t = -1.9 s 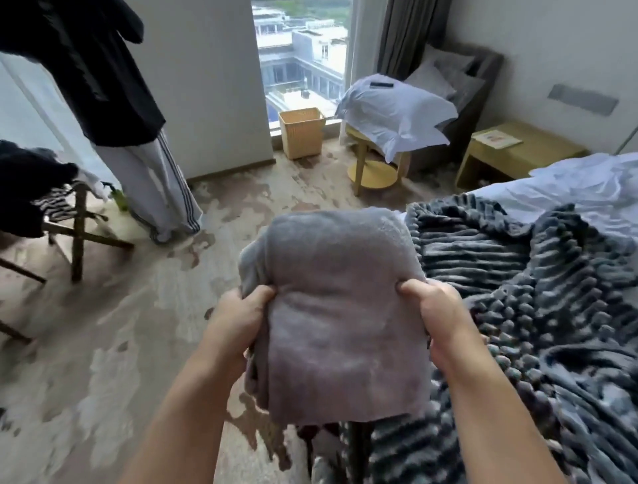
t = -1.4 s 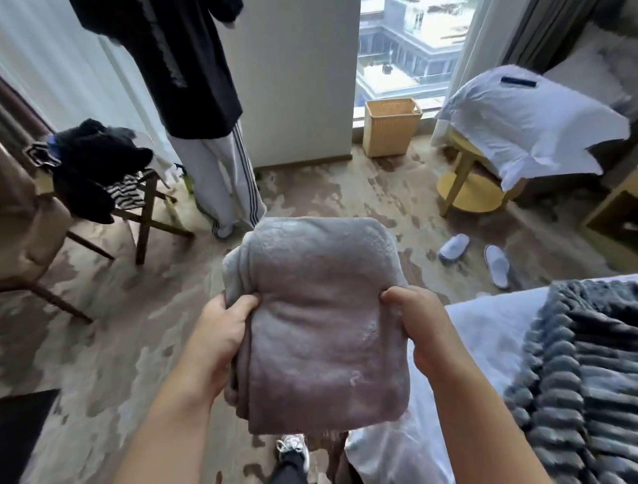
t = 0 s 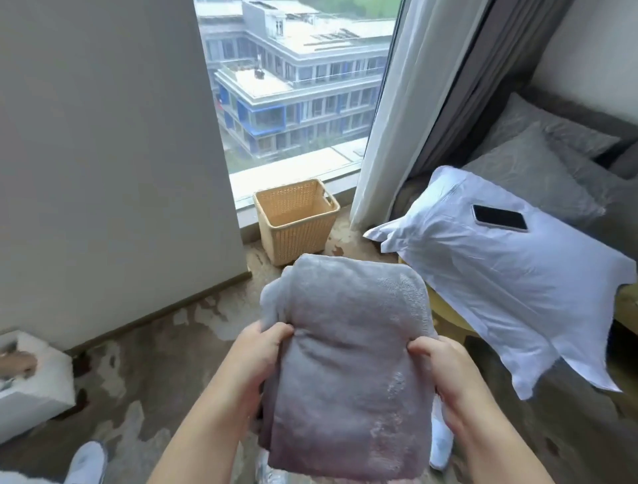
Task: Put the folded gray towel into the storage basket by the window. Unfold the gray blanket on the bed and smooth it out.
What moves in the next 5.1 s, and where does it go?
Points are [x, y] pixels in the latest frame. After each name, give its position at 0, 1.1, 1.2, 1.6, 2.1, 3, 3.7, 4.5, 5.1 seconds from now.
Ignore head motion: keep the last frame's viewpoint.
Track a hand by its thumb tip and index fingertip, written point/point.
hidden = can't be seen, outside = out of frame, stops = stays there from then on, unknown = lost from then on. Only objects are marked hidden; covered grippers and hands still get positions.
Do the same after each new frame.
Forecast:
gray plush towel: [349, 365] [324, 11] [312, 15] [302, 77] [294, 150] [284, 195] [284, 199] [298, 191] [298, 191]
left hand: [290, 330]/[302, 333] [288, 129]/[292, 131] [286, 132]/[290, 133] [289, 160]/[292, 160] [292, 202]/[287, 207] [285, 238]/[273, 244] [295, 248]/[280, 232] [299, 238]/[290, 237] [279, 145]/[282, 143]
right hand: [406, 350]/[402, 346] [335, 136]/[330, 137] [331, 136]/[328, 136] [324, 161]/[322, 163] [307, 205]/[308, 207] [301, 232]/[300, 232] [310, 241]/[291, 228] [311, 228]/[307, 229] [289, 139]/[288, 143]

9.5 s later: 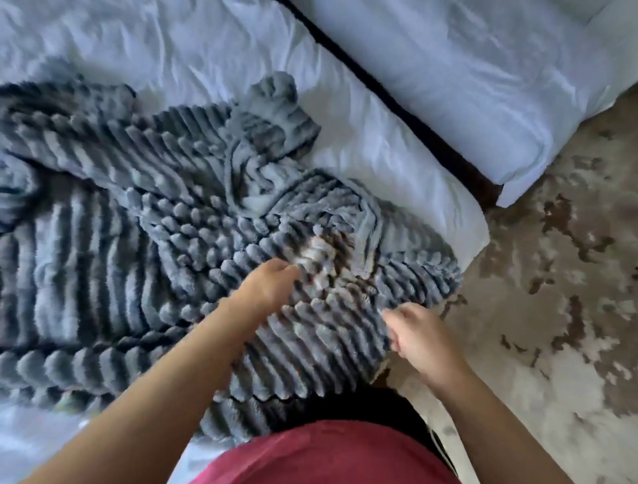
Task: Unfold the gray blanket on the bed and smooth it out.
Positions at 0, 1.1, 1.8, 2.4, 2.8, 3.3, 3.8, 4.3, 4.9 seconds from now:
dark gray ribbed blanket: [209, 250] [219, 237] outside [199, 131] [220, 137] [249, 141] [215, 95] [222, 188] [249, 183]
left hand: [292, 272]/[291, 283] [260, 320]/[263, 329] unknown
right hand: [381, 312]/[394, 332] [346, 233]/[347, 215] outside [338, 95]/[381, 111] [326, 149]/[326, 144] [291, 187]/[297, 180] [233, 175]/[178, 219] [304, 180]/[307, 179] [321, 136]/[316, 177]

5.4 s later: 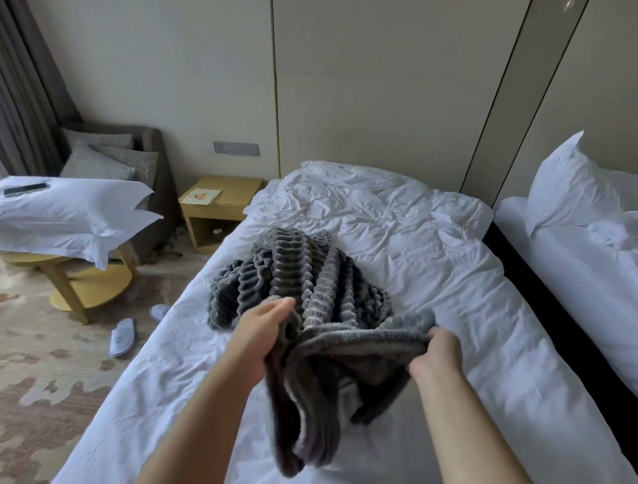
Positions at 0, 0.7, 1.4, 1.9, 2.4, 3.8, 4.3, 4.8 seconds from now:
dark gray ribbed blanket: [314, 319] [318, 317] [332, 321] [319, 333] [318, 346] [368, 176] [339, 281] [336, 303]
left hand: [296, 297]/[302, 307] [362, 348]/[357, 356] [318, 374]/[316, 376] [311, 380]/[301, 358] [297, 424]/[291, 433] [283, 83]/[284, 90] [281, 357]/[279, 369] [263, 403]/[263, 412]
right hand: [410, 332]/[420, 325] [349, 332]/[347, 335] [396, 371]/[394, 372] [346, 353]/[342, 341] [364, 404]/[370, 397] [507, 108]/[520, 102] [422, 400]/[420, 406] [428, 473]/[420, 475]

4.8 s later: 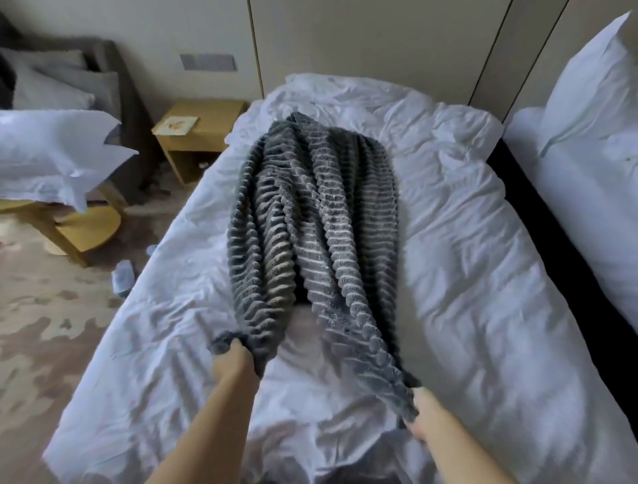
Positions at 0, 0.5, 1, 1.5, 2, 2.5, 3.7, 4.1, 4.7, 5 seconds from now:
dark gray ribbed blanket: [314, 239] [374, 185] [371, 185] [345, 165] [336, 191] [320, 198] [307, 217] [307, 250] [302, 217] [309, 272]
left hand: [241, 341]/[243, 348] [318, 111]/[336, 138] [362, 116]/[350, 156] [346, 113]/[342, 162] [326, 126]/[342, 151] [289, 137]/[291, 114] [259, 200]/[263, 184] [202, 307]/[219, 290] [178, 237]/[172, 231] [215, 372]/[210, 384]
right hand: [403, 392]/[395, 395] [471, 152]/[463, 142] [466, 119]/[462, 116] [364, 124]/[363, 135] [349, 169]/[319, 141] [336, 230]/[329, 215] [379, 204]/[368, 204] [414, 299]/[415, 295] [426, 216]/[417, 201] unknown

